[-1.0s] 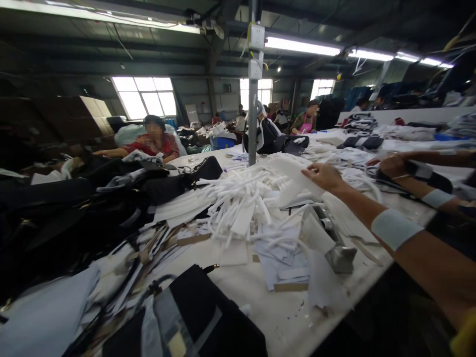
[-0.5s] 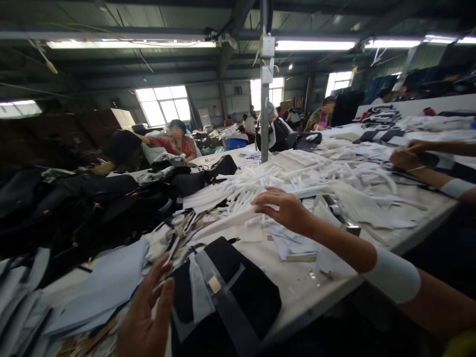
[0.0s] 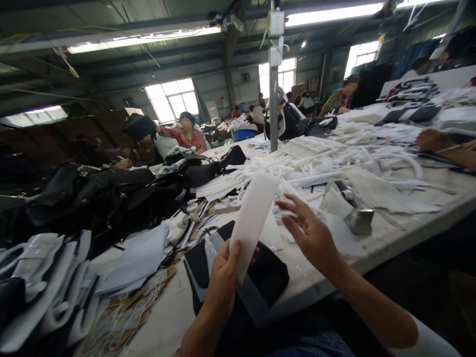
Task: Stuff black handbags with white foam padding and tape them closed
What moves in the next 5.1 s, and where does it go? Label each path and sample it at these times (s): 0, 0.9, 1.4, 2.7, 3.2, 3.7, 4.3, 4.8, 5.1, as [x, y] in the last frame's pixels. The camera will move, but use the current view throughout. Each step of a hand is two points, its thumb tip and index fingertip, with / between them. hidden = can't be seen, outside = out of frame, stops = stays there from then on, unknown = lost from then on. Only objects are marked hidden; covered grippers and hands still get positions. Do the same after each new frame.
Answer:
black handbag: [242, 283] [235, 290] [222, 313] [228, 288] [235, 287] [251, 292] [247, 313] [245, 310] [236, 312]
white foam strip: [252, 222] [289, 243] [283, 266] [243, 331] [268, 275] [283, 239] [269, 243] [258, 251] [242, 249]
left hand: [243, 240]/[252, 240] [246, 255]/[260, 238] [176, 266]/[178, 268] [231, 236]/[230, 227] [237, 262]/[241, 237] [248, 256]/[253, 236] [236, 275]/[247, 251] [246, 263]/[245, 248] [236, 274]/[244, 250]
right hand: [282, 217]/[281, 199] [290, 236]/[285, 238] [285, 257]/[284, 268] [228, 309]/[209, 325] unknown

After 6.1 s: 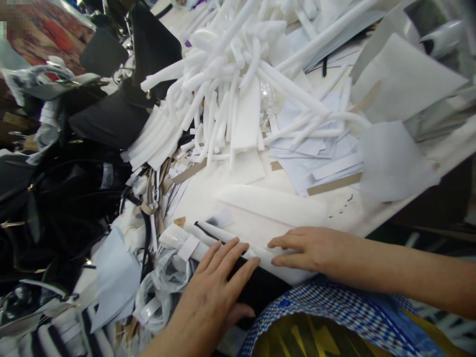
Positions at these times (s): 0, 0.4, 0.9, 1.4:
black handbag: [249, 293] [256, 303] [248, 311] [220, 329]
white foam strip: [264, 259] [263, 264] [250, 257] [230, 237]
left hand: [247, 304]/[258, 260] [253, 300]/[257, 281] [253, 297]/[260, 279] outside/[151, 347]
right hand: [295, 259]/[270, 263] [280, 272]/[272, 272] [274, 262]/[255, 257] [252, 300]/[248, 244]

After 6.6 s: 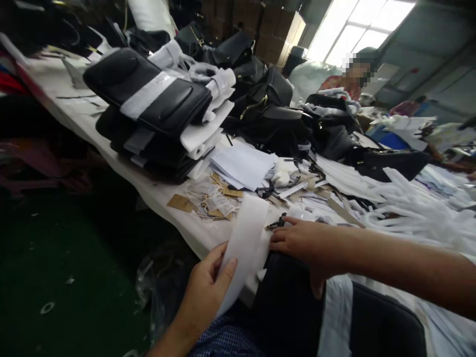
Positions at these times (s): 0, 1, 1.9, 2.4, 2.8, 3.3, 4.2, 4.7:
black handbag: [335, 312] [307, 309] [307, 308] [312, 318] [329, 331] [333, 331] [320, 314] [318, 316]
white foam strip: [239, 250] [261, 264] [246, 288] [266, 287] [271, 273] [259, 284] [265, 263] [256, 262]
left hand: [237, 258]/[238, 243] [253, 282]/[259, 260] [247, 289]/[239, 301] [267, 280]/[257, 297] [271, 282]/[265, 267] [227, 329]/[259, 319] [268, 307]/[262, 307] [262, 315]/[266, 312]
right hand: [311, 293]/[272, 254] [308, 289]/[301, 269] [307, 280]/[297, 272] [301, 284]/[290, 281] [300, 287]/[285, 270] [300, 288]/[286, 272] [311, 314]/[295, 292] [318, 318]/[303, 295]

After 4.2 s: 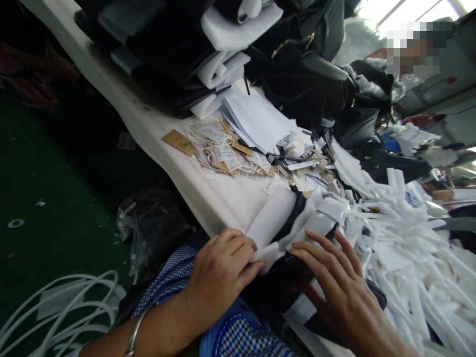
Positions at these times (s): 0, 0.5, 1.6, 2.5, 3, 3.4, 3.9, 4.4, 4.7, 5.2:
black handbag: [312, 278] [308, 278] [314, 274] [323, 275] [321, 275] [324, 277] [317, 273] [330, 283] [327, 281] [328, 278]
white foam strip: [266, 226] [258, 223] [269, 218] [271, 221] [265, 227] [269, 228] [263, 229] [287, 225] [274, 211] hidden
left hand: [261, 263]/[255, 262] [257, 270]/[260, 268] [267, 252]/[266, 215] [283, 216]/[272, 176] [281, 224]/[281, 212] [287, 201]/[281, 202] [281, 208]/[283, 211] [276, 261]/[279, 235] [287, 277]/[282, 236] [309, 233]/[285, 197]
right hand: [301, 275]/[292, 256] [304, 279]/[299, 260] [385, 295]/[378, 266] [357, 279]/[354, 259] [357, 278]/[353, 258] [358, 280]/[355, 258] [356, 276]/[355, 257] [356, 276]/[351, 258] [359, 275]/[355, 260] [374, 282]/[369, 261]

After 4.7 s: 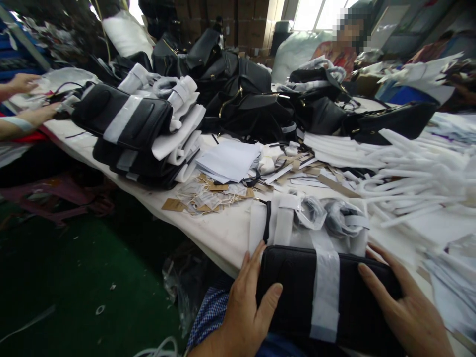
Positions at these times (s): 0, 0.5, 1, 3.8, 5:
black handbag: [326, 278] [324, 274] [320, 259] [323, 163] [152, 59]
left hand: [274, 284]/[263, 247] [271, 237]/[258, 212] [280, 225]/[272, 206] [264, 119]/[255, 125] [130, 42]/[123, 37]
right hand: [361, 261]/[369, 246] [381, 264]/[385, 241] unknown

